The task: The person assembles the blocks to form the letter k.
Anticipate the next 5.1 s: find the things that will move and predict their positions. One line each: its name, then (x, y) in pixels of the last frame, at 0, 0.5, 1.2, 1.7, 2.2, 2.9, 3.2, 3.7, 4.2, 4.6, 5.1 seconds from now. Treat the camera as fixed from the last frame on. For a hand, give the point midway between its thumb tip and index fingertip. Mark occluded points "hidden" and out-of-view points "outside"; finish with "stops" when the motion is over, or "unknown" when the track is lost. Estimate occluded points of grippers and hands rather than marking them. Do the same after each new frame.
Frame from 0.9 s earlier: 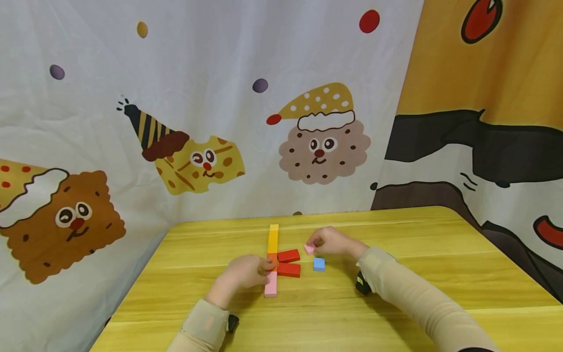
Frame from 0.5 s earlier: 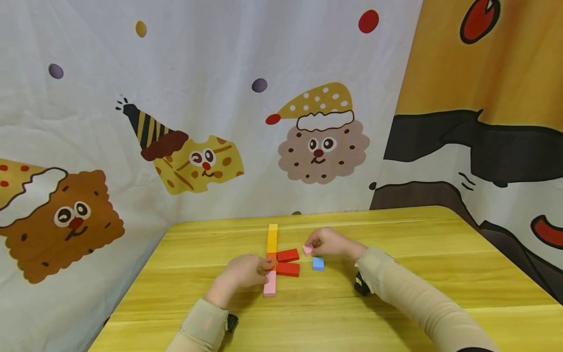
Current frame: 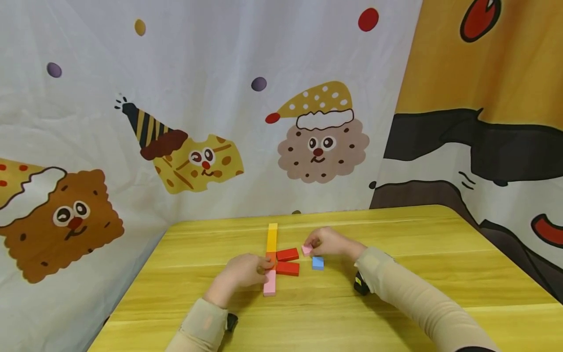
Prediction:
right hand: (308, 252) (307, 253) (305, 253) (304, 253) (304, 254) (304, 252) (310, 253) (319, 260) (321, 265) stops

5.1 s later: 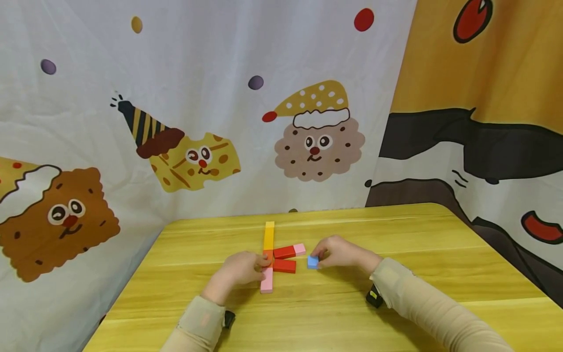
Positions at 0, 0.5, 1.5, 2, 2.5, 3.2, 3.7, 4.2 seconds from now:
small blue square block: (313, 262) (311, 264) (303, 266) stops
right hand: (315, 264) (314, 266) (306, 269) (304, 269) (303, 268) (303, 268) (302, 261) (315, 250)

